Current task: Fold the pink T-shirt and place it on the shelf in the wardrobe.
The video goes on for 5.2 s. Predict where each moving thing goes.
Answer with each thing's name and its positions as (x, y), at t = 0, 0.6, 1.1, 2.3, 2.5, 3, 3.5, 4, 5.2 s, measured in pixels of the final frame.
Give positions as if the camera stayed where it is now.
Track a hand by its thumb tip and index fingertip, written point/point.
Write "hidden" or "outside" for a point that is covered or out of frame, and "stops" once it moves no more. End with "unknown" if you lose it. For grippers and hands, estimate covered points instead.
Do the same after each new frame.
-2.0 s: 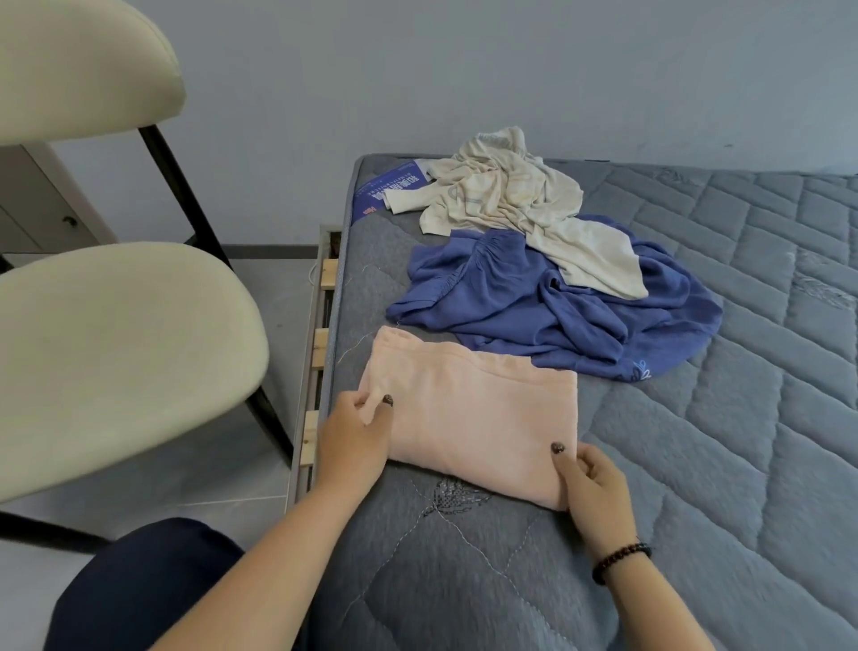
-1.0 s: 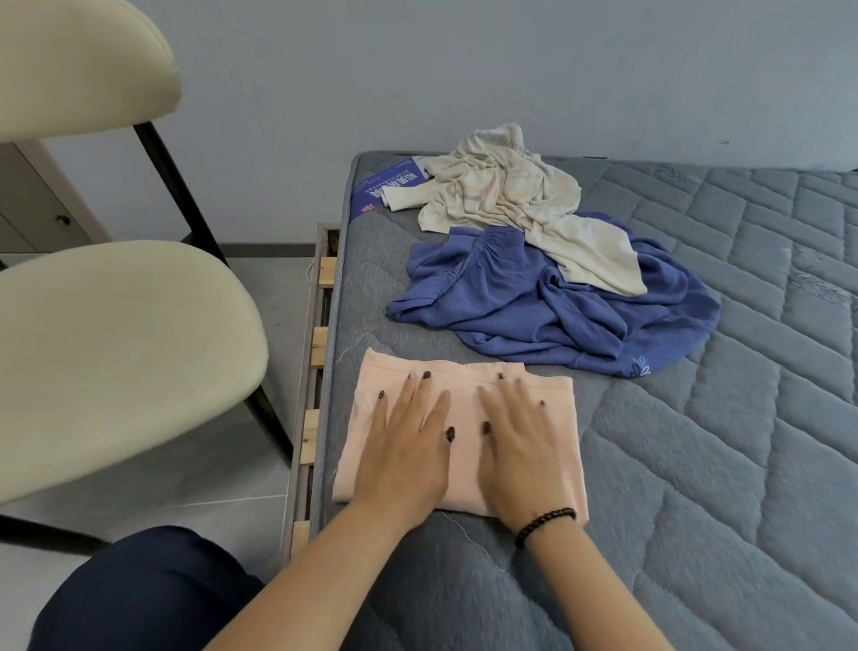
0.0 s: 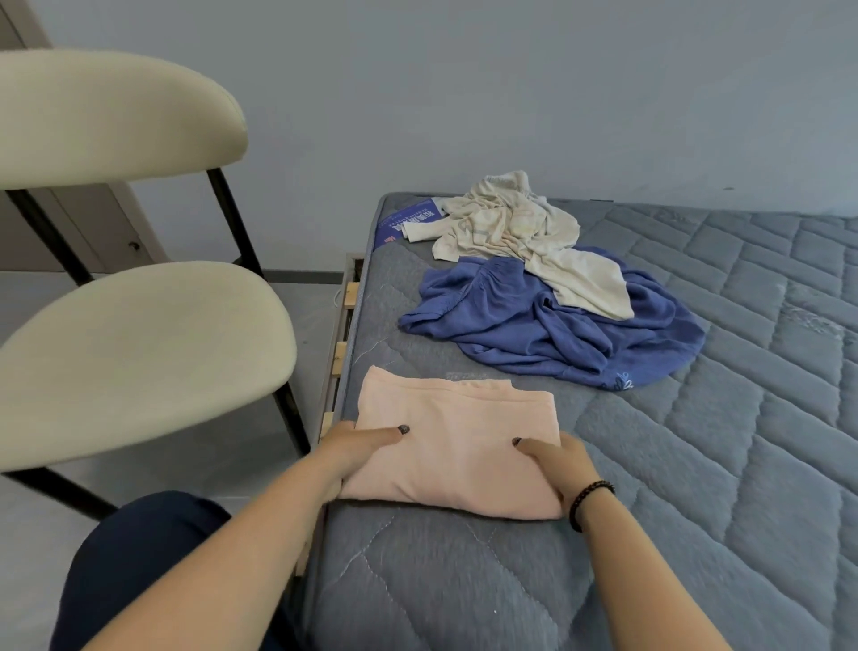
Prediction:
pink T-shirt: (456, 446) (279, 425) (68, 356) hidden hidden hidden hidden hidden hidden
left hand: (413, 428)/(385, 436) (217, 412)/(217, 404) (22, 368)/(26, 366) unknown
right hand: (514, 442)/(524, 440) (368, 396)/(362, 385) (179, 340)/(168, 332) unknown

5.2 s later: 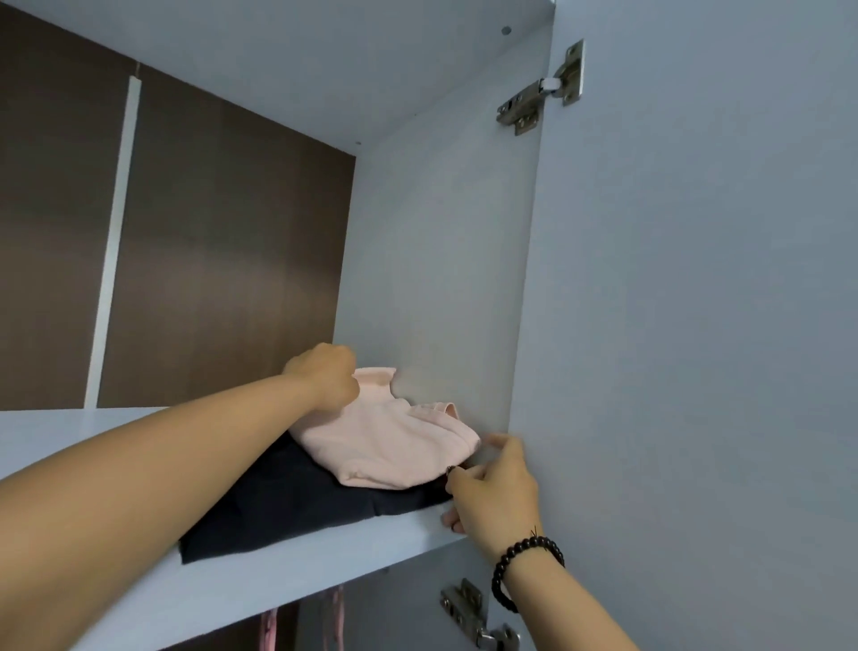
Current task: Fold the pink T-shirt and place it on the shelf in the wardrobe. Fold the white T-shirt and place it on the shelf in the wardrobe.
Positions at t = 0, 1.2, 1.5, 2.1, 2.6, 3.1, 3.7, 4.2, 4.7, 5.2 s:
pink T-shirt: (386, 436) (490, 580) (490, 580) hidden hidden hidden hidden hidden hidden hidden

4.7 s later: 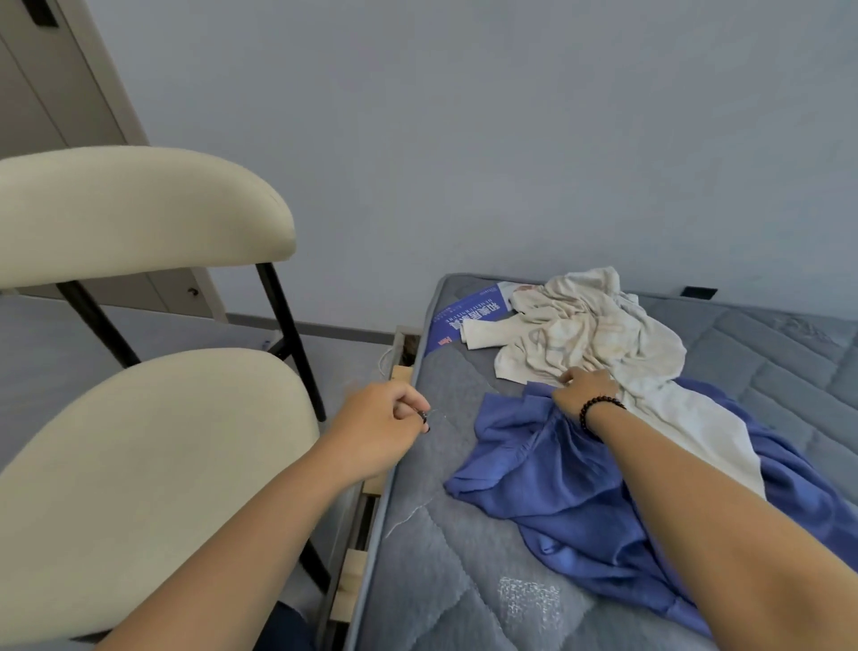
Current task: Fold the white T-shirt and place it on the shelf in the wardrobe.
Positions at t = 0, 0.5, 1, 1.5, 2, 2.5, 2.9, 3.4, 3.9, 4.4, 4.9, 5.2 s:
white T-shirt: (610, 346) (604, 347) (613, 396) (565, 438) (521, 521) (563, 363) (674, 401) (599, 371) hidden hidden hidden outside
left hand: (412, 415)/(432, 410) (446, 427)/(463, 424) (525, 425)/(502, 360) (442, 343)/(462, 371) (492, 331)/(450, 354) (324, 218)/(314, 244) unknown
right hand: (561, 393)/(563, 381) (613, 395)/(603, 392) (649, 310)/(629, 303) (615, 446)/(644, 329) (666, 321)/(655, 360) unknown

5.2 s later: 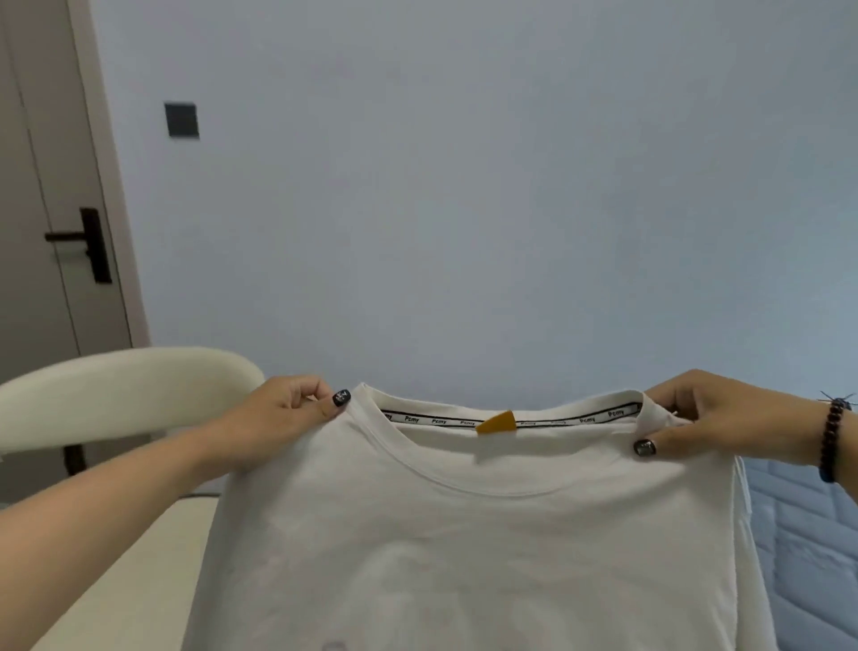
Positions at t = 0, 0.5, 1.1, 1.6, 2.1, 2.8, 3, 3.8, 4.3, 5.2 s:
white T-shirt: (483, 564) (478, 490) (483, 597) (483, 597) (483, 590) (469, 606) (469, 610) (469, 603) (481, 612) outside
left hand: (352, 399)/(332, 426) (414, 346)/(401, 337) (420, 539)/(408, 516) outside/(388, 609) outside outside outside outside outside outside
right hand: (637, 452)/(624, 448) (541, 351)/(548, 348) (465, 531)/(483, 505) outside/(465, 612) outside outside outside outside outside outside

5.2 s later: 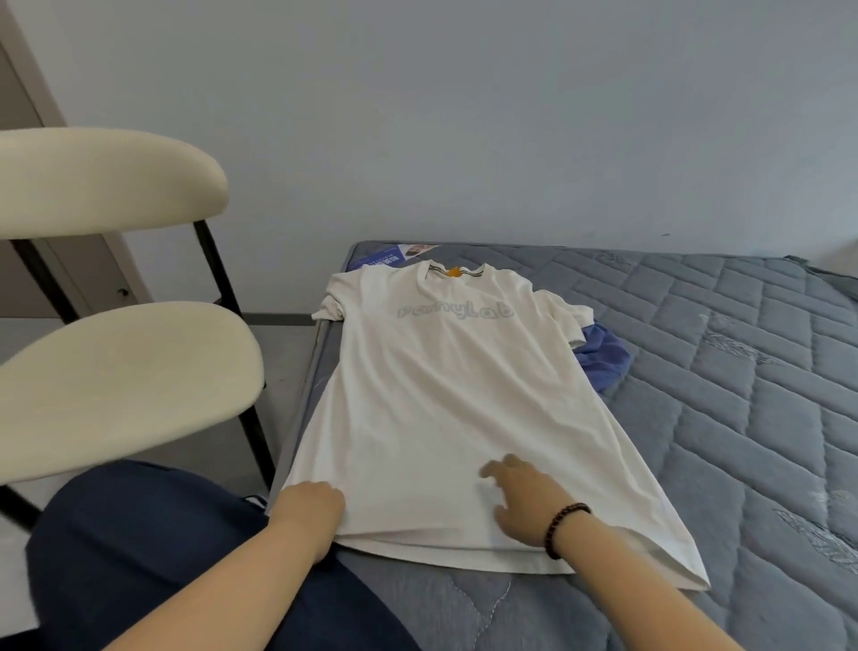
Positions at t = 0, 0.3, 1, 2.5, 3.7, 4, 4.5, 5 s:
white T-shirt: (463, 409) (466, 407) (455, 385) (400, 352) (406, 349) (401, 349) (384, 346) (386, 335)
left hand: (313, 520)/(326, 503) (298, 560)/(308, 538) (288, 416)/(293, 409) (304, 318)/(301, 322) (318, 334)/(315, 334) (300, 343)/(298, 339) (323, 316)/(317, 309) (323, 305)/(326, 294)
right hand: (499, 500)/(481, 468) (381, 478)/(369, 462) (360, 374)/(357, 359) (311, 279)/(297, 282) (321, 283)/(315, 279) (323, 285)/(326, 277) (285, 294)/(306, 288) (318, 264)/(316, 260)

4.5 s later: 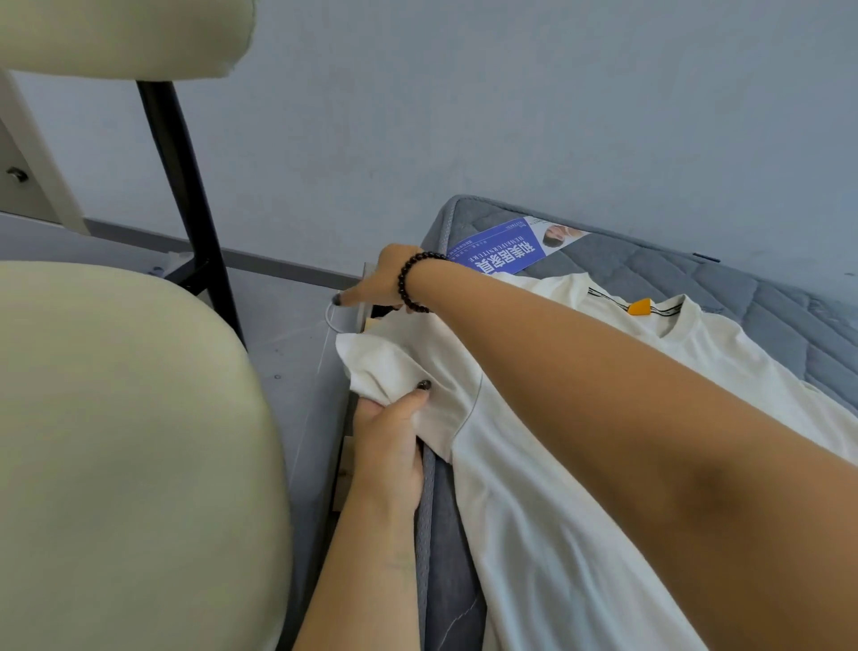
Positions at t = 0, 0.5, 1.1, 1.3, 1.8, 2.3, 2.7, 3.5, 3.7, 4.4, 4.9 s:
white T-shirt: (576, 510) (608, 508) (676, 539) (670, 535) (630, 527) (702, 553) (712, 553) (800, 523) (823, 515) outside (826, 487)
left hand: (430, 388)/(413, 359) (442, 373)/(446, 341) (551, 438)/(582, 429) (553, 420)/(562, 399) (484, 386)/(469, 389) (507, 383)/(485, 359) (677, 489)/(645, 425) outside outside outside outside
right hand: (340, 302)/(386, 296) (429, 259)/(436, 256) (596, 352)/(607, 345) (593, 364)/(618, 353) (522, 280)/(512, 278) (733, 387)/(721, 372) outside outside outside outside outside

